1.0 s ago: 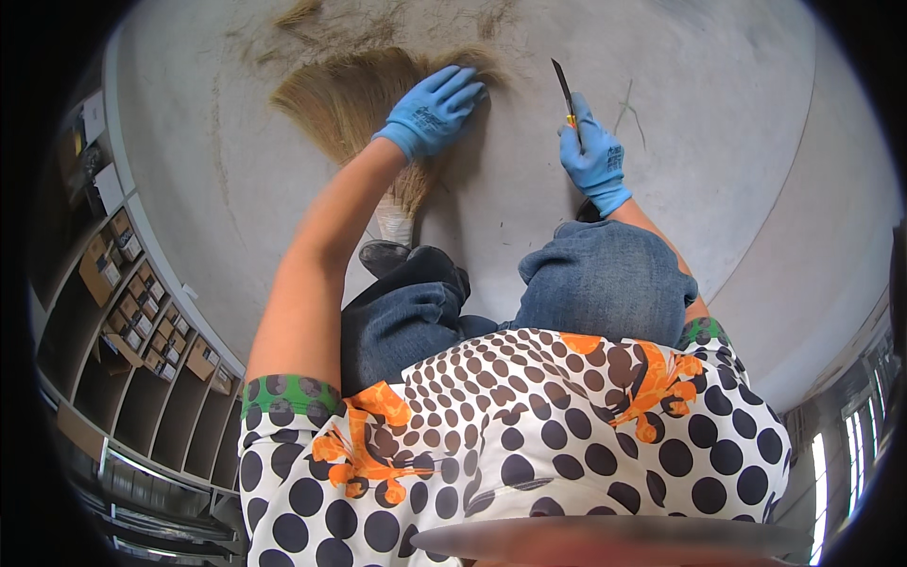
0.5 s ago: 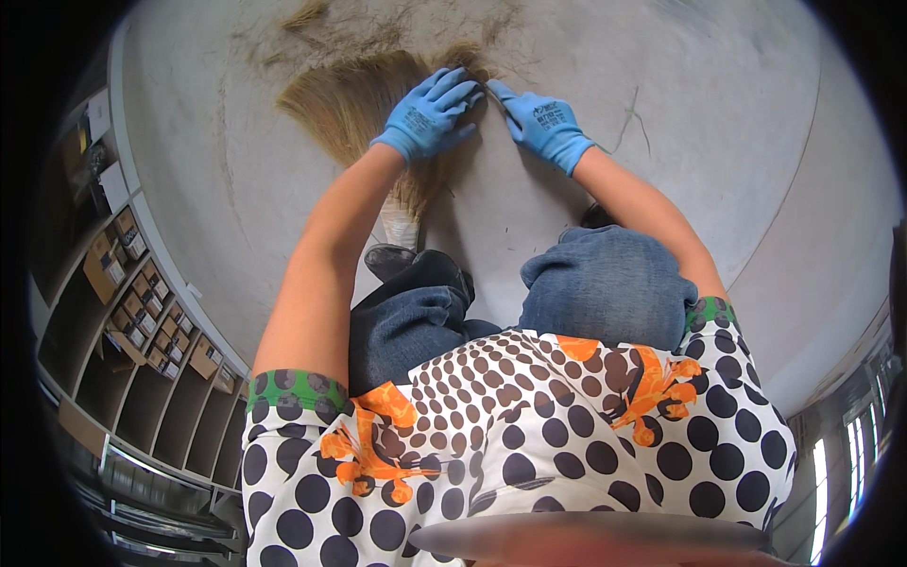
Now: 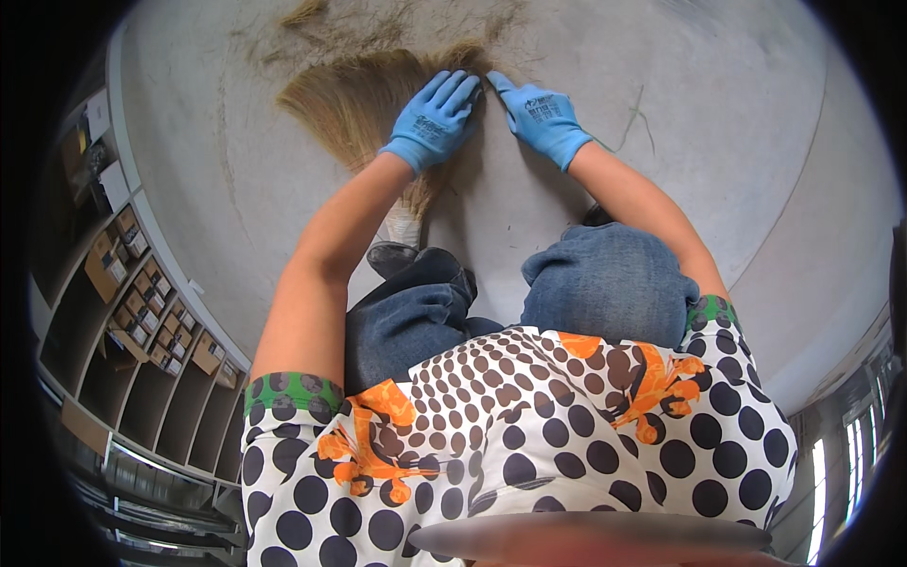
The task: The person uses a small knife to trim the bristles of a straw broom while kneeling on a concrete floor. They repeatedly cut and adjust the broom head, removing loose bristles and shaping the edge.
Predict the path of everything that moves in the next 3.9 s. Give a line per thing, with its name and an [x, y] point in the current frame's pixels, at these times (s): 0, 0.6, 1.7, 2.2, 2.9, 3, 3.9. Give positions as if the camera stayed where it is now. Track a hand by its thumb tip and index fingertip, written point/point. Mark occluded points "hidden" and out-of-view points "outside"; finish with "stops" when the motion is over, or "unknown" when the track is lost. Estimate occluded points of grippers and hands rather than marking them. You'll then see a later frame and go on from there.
yellow utility knife: [502, 102] [507, 114] [495, 102] [531, 123] [512, 115] [514, 114] [552, 123]
right hand: [512, 104]/[494, 73] [523, 121]/[502, 89] [512, 109]/[492, 77] [546, 133]/[525, 98] [530, 125]/[509, 91] [532, 123]/[513, 90] [538, 112]/[549, 76]

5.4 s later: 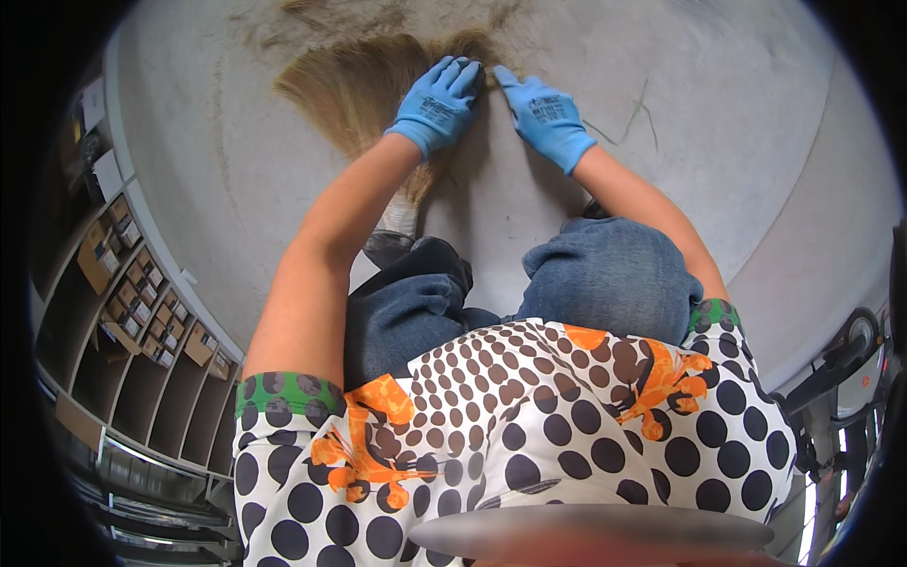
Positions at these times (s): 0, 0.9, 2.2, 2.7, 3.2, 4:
yellow utility knife: [507, 96] [528, 105] [490, 98] [500, 102] [492, 97] [525, 69]
left hand: [472, 101]/[475, 81] [472, 82]/[470, 73] [466, 72]/[462, 68] [465, 73]/[462, 69] [466, 70]/[461, 66] [471, 75]/[475, 60]
right hand: [517, 102]/[500, 70] [530, 111]/[518, 74] [505, 103]/[488, 72] [515, 108]/[499, 78] [506, 103]/[493, 70] [529, 65]/[517, 31]

